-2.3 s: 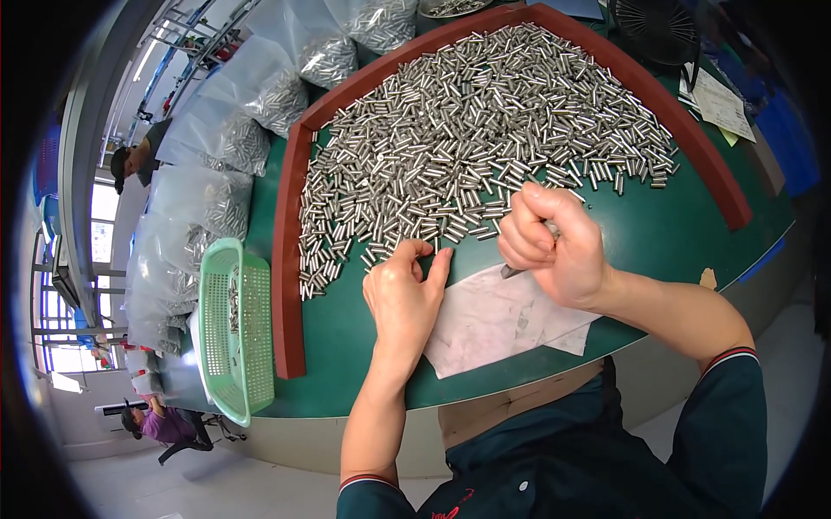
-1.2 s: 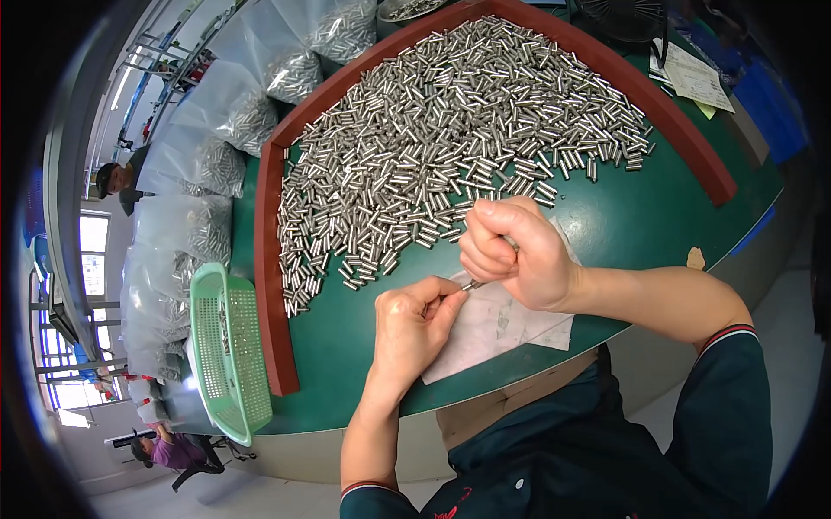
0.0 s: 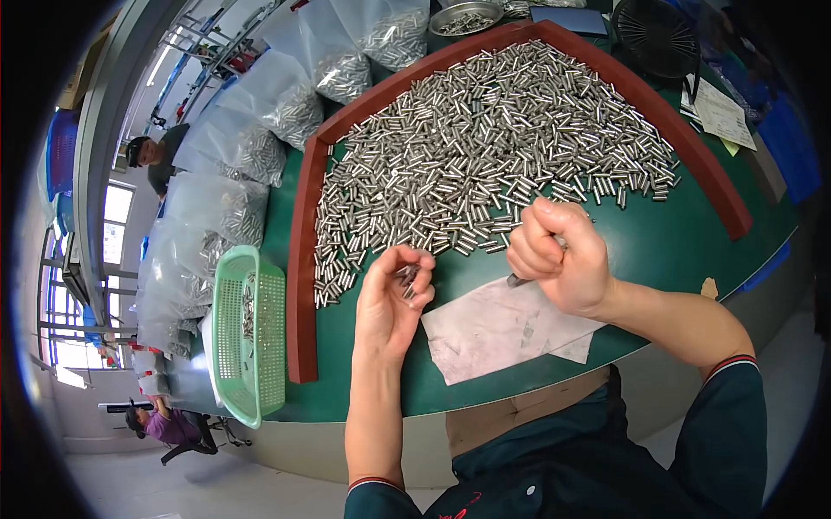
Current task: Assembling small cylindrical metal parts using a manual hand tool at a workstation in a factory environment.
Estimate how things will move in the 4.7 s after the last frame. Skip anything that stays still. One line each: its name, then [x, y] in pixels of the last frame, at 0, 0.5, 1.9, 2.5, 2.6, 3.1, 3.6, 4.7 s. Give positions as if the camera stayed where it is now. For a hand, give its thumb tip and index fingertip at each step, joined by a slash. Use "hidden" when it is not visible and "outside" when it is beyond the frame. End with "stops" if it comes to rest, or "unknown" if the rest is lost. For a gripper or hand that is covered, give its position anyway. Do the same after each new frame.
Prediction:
small metal cylinder: hidden hidden [494, 299] [486, 295] [459, 282] [427, 284] hidden hidden
left hand: [390, 250]/[407, 255] [449, 248]/[440, 243] [485, 305]/[481, 304] [475, 301]/[470, 303] [453, 286]/[452, 287] [420, 256]/[441, 264] [451, 260]/[448, 252] [488, 298]/[478, 296]

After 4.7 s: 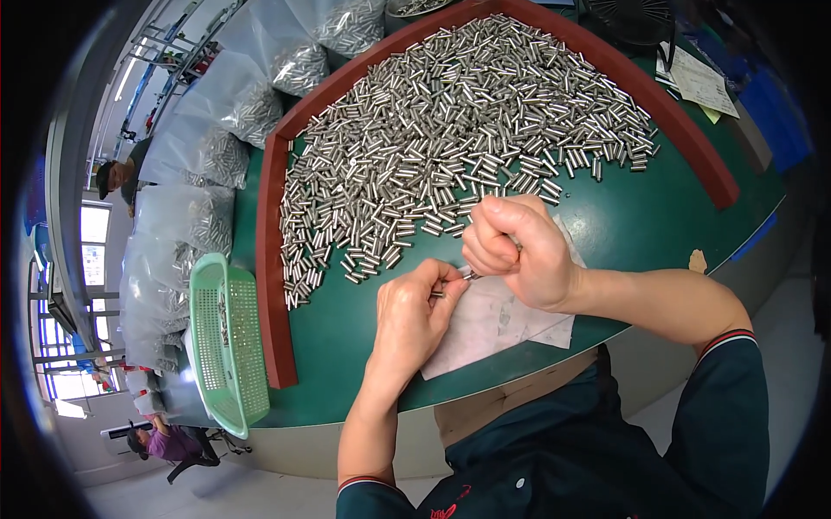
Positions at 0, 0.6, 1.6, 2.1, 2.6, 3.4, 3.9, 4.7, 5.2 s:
gray metal hand tool: hidden hidden [488, 264] [481, 261] [482, 262] hidden hidden [470, 283] [473, 278]
small metal cylinder: hidden hidden hidden hidden hidden [470, 285] [470, 286] [424, 270] hidden
left hand: [460, 284]/[449, 283] [460, 282]/[449, 282] [258, 289]/[274, 273] [257, 300]/[246, 290] [349, 291]/[344, 287] [458, 292]/[451, 292] [458, 293]/[452, 293] [417, 272]/[426, 266] [387, 223]/[388, 225]

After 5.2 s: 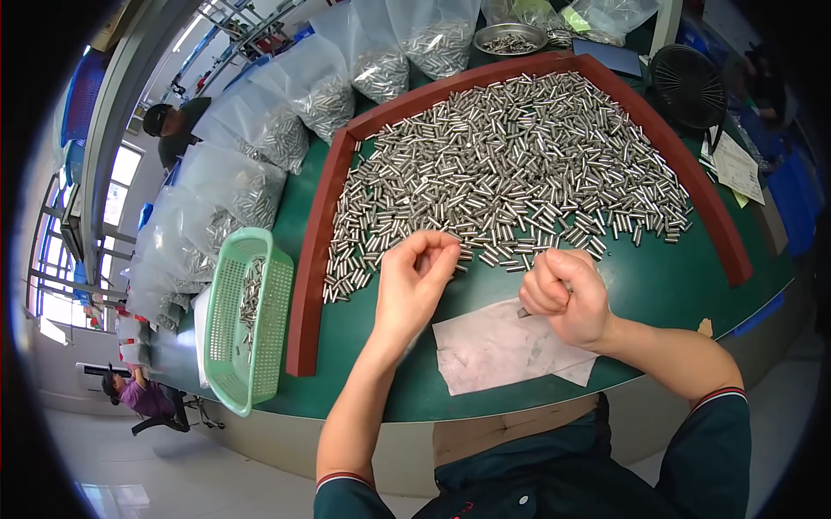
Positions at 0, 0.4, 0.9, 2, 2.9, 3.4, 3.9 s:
small metal cylinder: hidden hidden [484, 267] [475, 290] hidden hidden hidden
left hand: [449, 246]/[449, 248] [451, 227]/[446, 223] [469, 269]/[468, 265] [468, 286]/[477, 281] [460, 297]/[454, 289] [463, 293]/[461, 284] [476, 294]/[467, 286]

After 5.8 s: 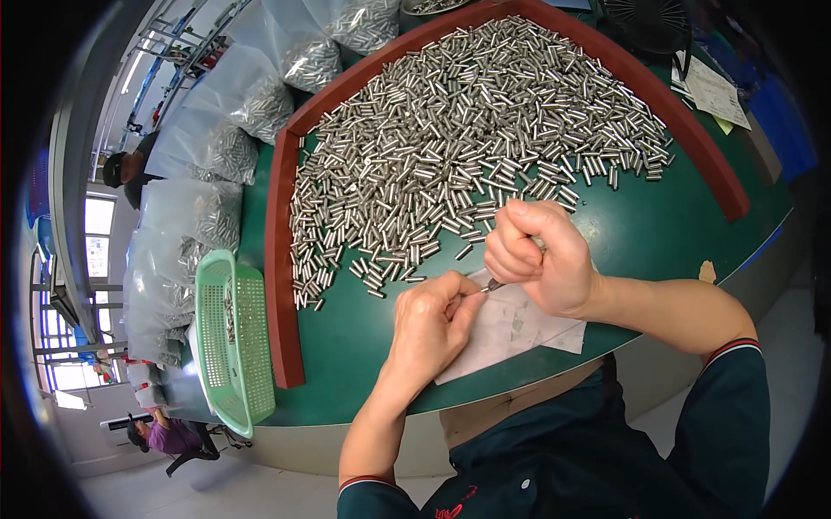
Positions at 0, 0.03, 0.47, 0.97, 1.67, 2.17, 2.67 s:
gray metal hand tool: [496, 283] [496, 283] [493, 285] [489, 284] [505, 270] [515, 260] [511, 253]
small metal cylinder: [484, 289] [484, 289] [482, 290] [482, 291] [457, 284] [435, 278] hidden
left hand: [475, 299]/[466, 299] [475, 298]/[466, 298] [473, 299]/[465, 299] [474, 298]/[466, 298] [474, 291]/[468, 292] [435, 282]/[439, 280] [466, 248]/[454, 243]
right hand: [508, 202]/[539, 259] [509, 202]/[540, 259] [510, 208]/[538, 265] [510, 214]/[539, 270] [485, 244]/[516, 285] [524, 157]/[553, 213] [523, 152]/[553, 208]

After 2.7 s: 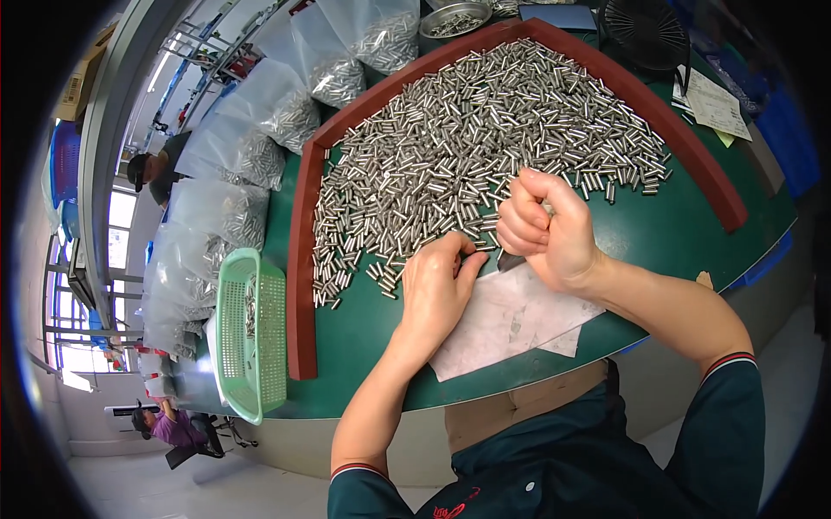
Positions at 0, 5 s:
left hand: [475, 257]/[464, 253] [429, 248]/[431, 250]

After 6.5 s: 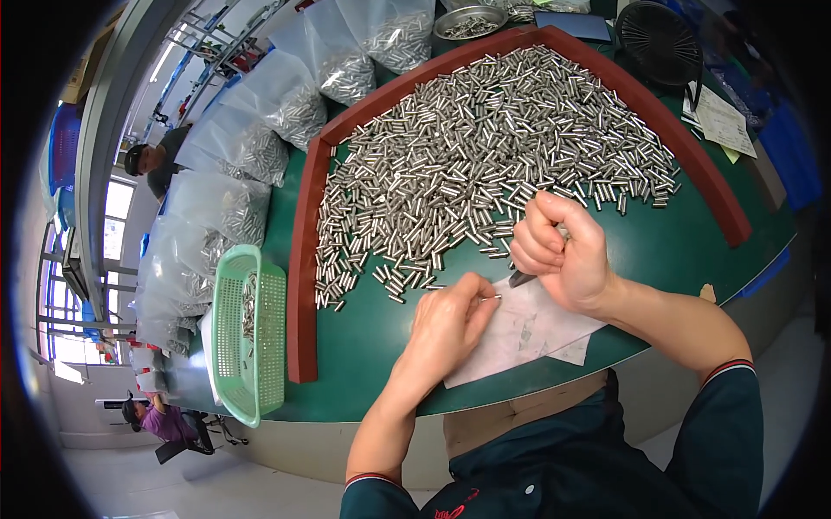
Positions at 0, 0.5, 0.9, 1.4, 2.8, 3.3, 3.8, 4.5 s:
gray metal hand tool: [521, 276] [509, 289] [507, 292] hidden [504, 290] hidden hidden [511, 290]
small metal cylinder: hidden hidden hidden hidden [436, 286] [449, 267] [443, 261] [442, 249]
left hand: [490, 301]/[482, 297] [490, 304]/[477, 303] [490, 304]/[478, 305] [492, 299]/[479, 299] [433, 291]/[427, 287] [436, 263]/[446, 268] [423, 252]/[445, 261] [435, 247]/[439, 253]
right hand: [538, 196]/[561, 244] [527, 218]/[549, 270] [527, 224]/[549, 276] [511, 253]/[536, 296] [519, 220]/[542, 266] unknown

